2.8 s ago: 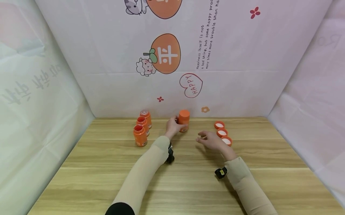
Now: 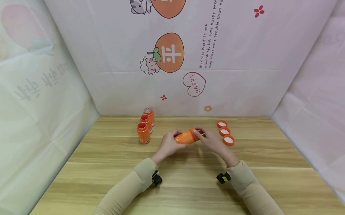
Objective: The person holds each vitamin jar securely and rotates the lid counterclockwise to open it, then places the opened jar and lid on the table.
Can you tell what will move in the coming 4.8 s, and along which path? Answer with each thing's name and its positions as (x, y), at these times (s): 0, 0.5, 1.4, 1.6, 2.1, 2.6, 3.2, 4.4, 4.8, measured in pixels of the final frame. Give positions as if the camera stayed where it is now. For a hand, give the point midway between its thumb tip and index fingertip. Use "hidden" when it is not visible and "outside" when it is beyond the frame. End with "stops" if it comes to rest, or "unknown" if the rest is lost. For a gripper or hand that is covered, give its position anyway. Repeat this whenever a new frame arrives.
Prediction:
orange vitamin jar: (184, 138) (182, 141) (182, 144) (182, 145) (182, 145) (182, 146) stops
orange jar lid: (195, 134) (194, 138) (194, 141) (194, 142) stops
left hand: (190, 139) (189, 142) (186, 146) stops
right hand: (197, 131) (193, 134) (193, 138) (193, 138) (192, 139) (192, 140) (192, 141) (194, 141) (195, 136)

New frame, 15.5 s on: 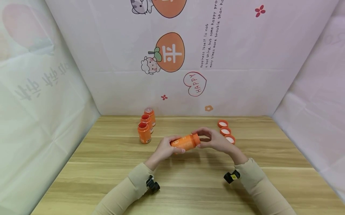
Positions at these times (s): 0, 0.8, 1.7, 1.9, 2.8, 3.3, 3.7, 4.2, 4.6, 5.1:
orange vitamin jar: (182, 143) (183, 144) (183, 144) (184, 145) (183, 145) (183, 144) (183, 143) (179, 141) (173, 138) (166, 139)
orange jar lid: (196, 139) (197, 139) (198, 141) (198, 141) (199, 140) (201, 140) (203, 139) (206, 138) (209, 138) (215, 140)
left hand: (188, 144) (188, 144) (189, 145) (189, 145) (189, 145) (188, 145) (186, 144) (181, 142) (176, 140) (171, 140)
right hand: (198, 140) (198, 136) (199, 139) (199, 139) (200, 140) (202, 139) (205, 137) (208, 136) (211, 137) (217, 138)

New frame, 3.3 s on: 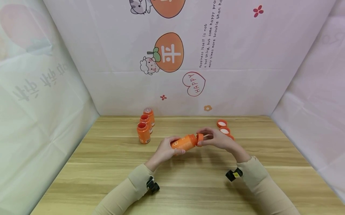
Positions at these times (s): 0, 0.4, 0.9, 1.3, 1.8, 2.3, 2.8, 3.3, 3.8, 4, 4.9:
orange vitamin jar: (183, 144) (182, 143) (178, 141) (172, 138) (165, 139) (159, 140) (155, 142) (152, 142) (148, 144) (146, 144) (142, 143)
orange jar lid: (200, 140) (202, 139) (206, 138) (208, 138) (214, 139) (219, 141) (223, 145) (226, 147) (228, 149) (229, 149) (231, 149)
left hand: (188, 145) (185, 144) (181, 142) (176, 140) (170, 140) (164, 140) (160, 141) (156, 143) (152, 144) (150, 144) (146, 144)
right hand: (201, 139) (205, 137) (207, 136) (210, 137) (216, 138) (221, 140) (224, 144) (227, 147) (231, 149) (231, 150) (235, 150)

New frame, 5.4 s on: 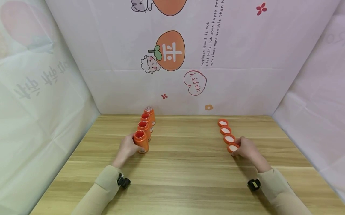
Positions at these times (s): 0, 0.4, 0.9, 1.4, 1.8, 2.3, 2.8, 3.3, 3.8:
left hand: (144, 142) (144, 142) (143, 142) (142, 142) (140, 147) (146, 151) (152, 152) (162, 145) unknown
right hand: (238, 149) (238, 149) (238, 149) (241, 152) (244, 158) (239, 160) (228, 157) (219, 149) unknown

